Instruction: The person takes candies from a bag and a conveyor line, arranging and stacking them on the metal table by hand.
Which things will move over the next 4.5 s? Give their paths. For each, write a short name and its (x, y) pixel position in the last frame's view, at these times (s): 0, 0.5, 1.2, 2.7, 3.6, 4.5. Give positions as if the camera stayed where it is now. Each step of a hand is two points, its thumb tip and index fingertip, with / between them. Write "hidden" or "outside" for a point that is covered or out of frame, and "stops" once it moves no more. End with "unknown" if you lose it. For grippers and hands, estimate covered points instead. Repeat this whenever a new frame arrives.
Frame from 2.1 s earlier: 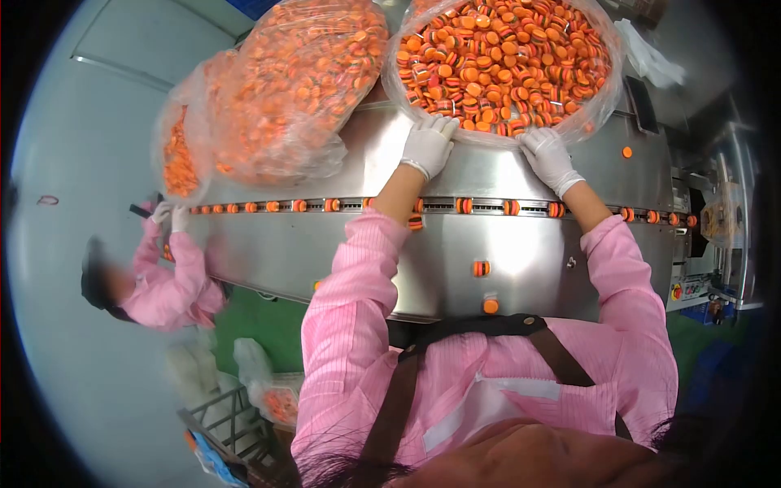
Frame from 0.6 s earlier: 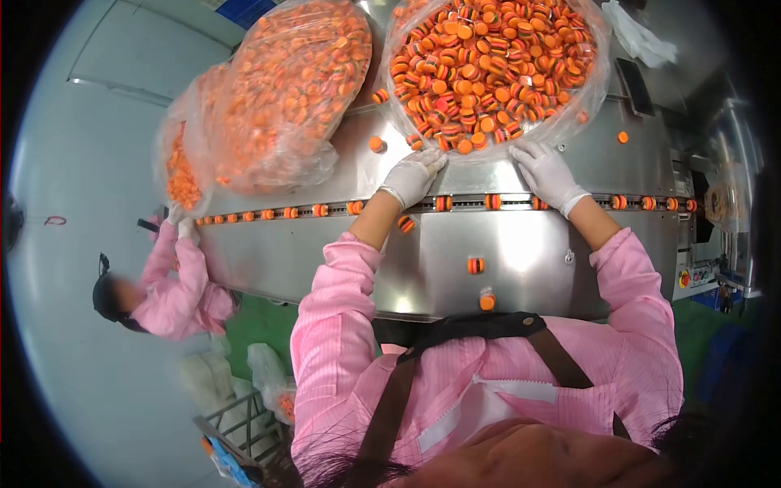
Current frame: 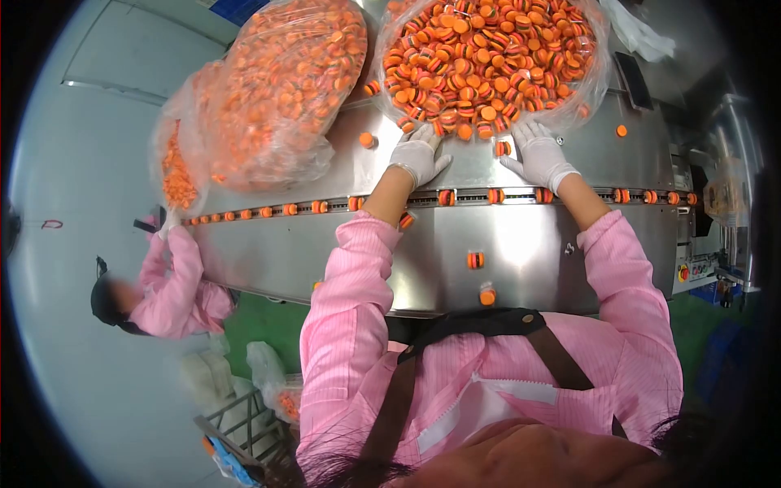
orange burger candy: hidden hidden (500, 153) (485, 167) (504, 241) (502, 245)
left hand: (449, 156)/(438, 133) (442, 135)/(425, 113) (392, 155)/(387, 141) (384, 143)/(384, 149) (426, 155)/(425, 144) (436, 138)/(445, 128)
right hand: (507, 161)/(515, 125) (505, 152)/(510, 104) (531, 157)/(530, 124) (482, 177)/(487, 158) (501, 253)/(503, 237) (502, 262)/(507, 241)

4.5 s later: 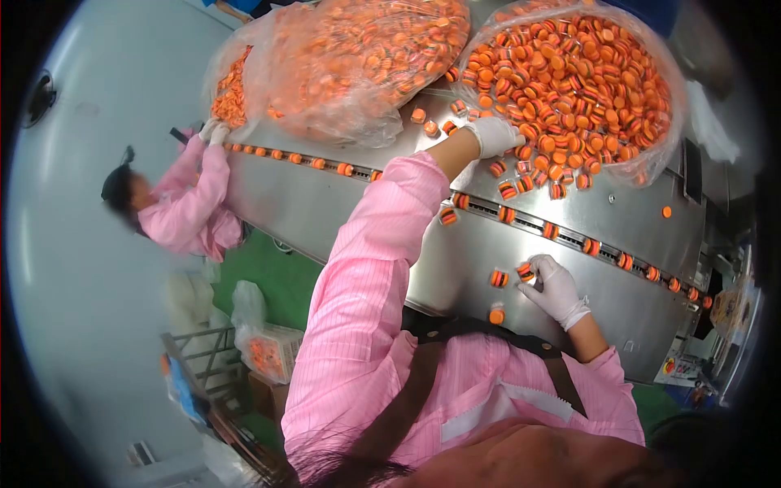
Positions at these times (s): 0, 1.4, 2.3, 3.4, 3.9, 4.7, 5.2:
orange burger candy: hidden (491, 286) (490, 282) (470, 293) (468, 293) (402, 249) (423, 253)
left hand: (502, 151)/(513, 145) (484, 296)/(489, 282) (473, 293)/(476, 283) (460, 266)/(469, 279) (479, 291)/(477, 293) (408, 247)/(405, 232) (428, 258)/(421, 246)
right hand: (523, 288)/(534, 270) (500, 287)/(497, 279) (486, 287)/(488, 272) (465, 305)/(464, 290) (472, 311)/(471, 295) (510, 281)/(511, 264) (512, 285)/(510, 269)

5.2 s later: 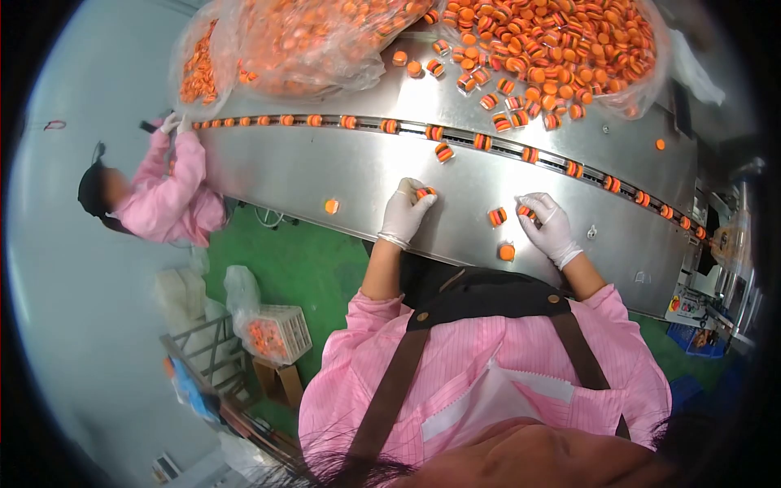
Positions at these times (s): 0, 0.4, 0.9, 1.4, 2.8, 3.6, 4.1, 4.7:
orange burger candy: hidden hidden hidden (492, 43) (541, 216) stops
left hand: (432, 197)/(422, 186) (426, 187)/(420, 181) (423, 184)/(420, 183) (420, 183)/(418, 184) (439, 197)/(437, 182) (431, 194)/(425, 180) stops
right hand: (523, 216)/(520, 200) (526, 197)/(527, 172) (503, 56)/(486, 45) (488, 53)/(495, 39) (514, 61)/(509, 50) (545, 202)/(554, 184) (557, 113)/(562, 94) (531, 83)/(534, 77)

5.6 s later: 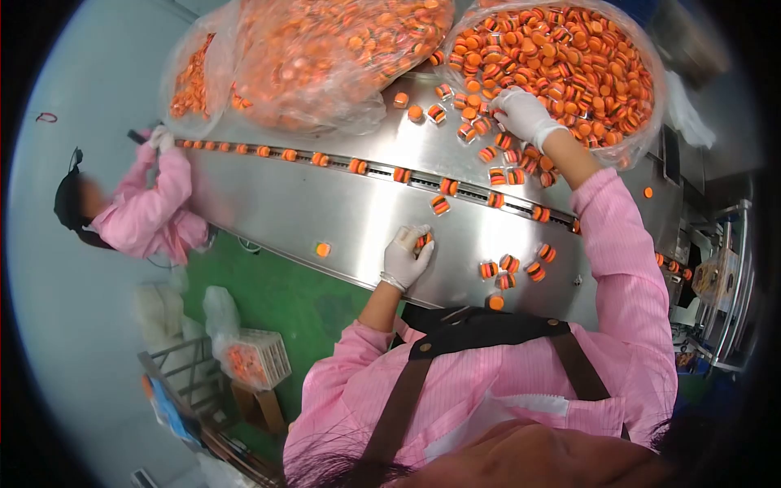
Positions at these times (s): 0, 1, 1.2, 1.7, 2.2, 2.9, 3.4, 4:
loose orange and red candy layers: hidden hidden hidden (563, 94) (608, 142) (646, 197) stops
orange burger candy: hidden hidden hidden hidden hidden hidden (554, 227) (518, 307)
right hand: (499, 115)/(495, 110) (490, 93)/(489, 89) (487, 93)/(490, 91) (570, 88)/(557, 82) (631, 181)/(633, 167) (551, 158)/(546, 147) (552, 235)/(561, 228) (515, 183)/(512, 173)

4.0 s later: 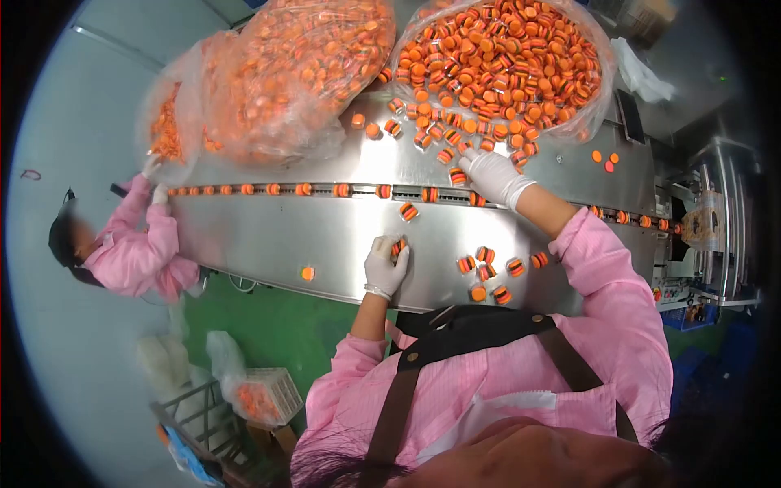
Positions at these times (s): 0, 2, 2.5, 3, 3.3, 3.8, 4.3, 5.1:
orange burger candy: (459, 177) (488, 246) stops
orange burger candy: hidden hidden hidden (540, 204) (552, 245) (559, 249) hidden hidden
orange burger candy: hidden hidden hidden (533, 190) (537, 189) (549, 181) (544, 244) (546, 243)
right hand: (474, 176)/(470, 168) (495, 175)/(497, 155) (500, 162)/(496, 156) (536, 216)/(538, 198) (551, 250)/(556, 238) (545, 188)/(550, 179) (542, 248)/(547, 234) (542, 249)/(547, 236)

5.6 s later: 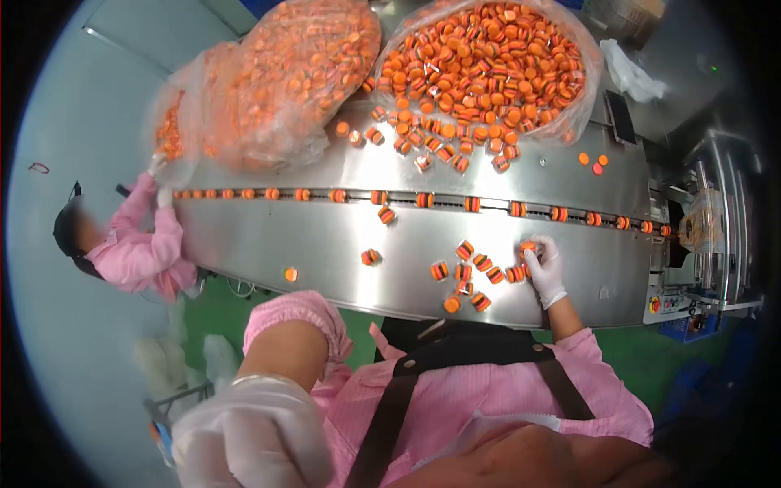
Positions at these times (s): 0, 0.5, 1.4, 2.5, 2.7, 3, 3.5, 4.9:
orange burger candy: hidden hidden hidden (380, 135) (372, 190) (410, 229) (440, 245) (440, 245)
orange burger candy: (387, 216) (387, 216) (387, 216) (387, 216) (387, 216) (409, 243) (415, 281) (415, 281)
orange burger candy: hidden hidden hidden hidden hidden hidden (397, 112) (359, 244)
left hand: outside (401, 192)/(403, 168) (404, 149)/(395, 146) (374, 133)/(377, 131) (368, 186)/(370, 181) (408, 226)/(407, 215) (408, 114)/(394, 110) (352, 242)/(351, 236)

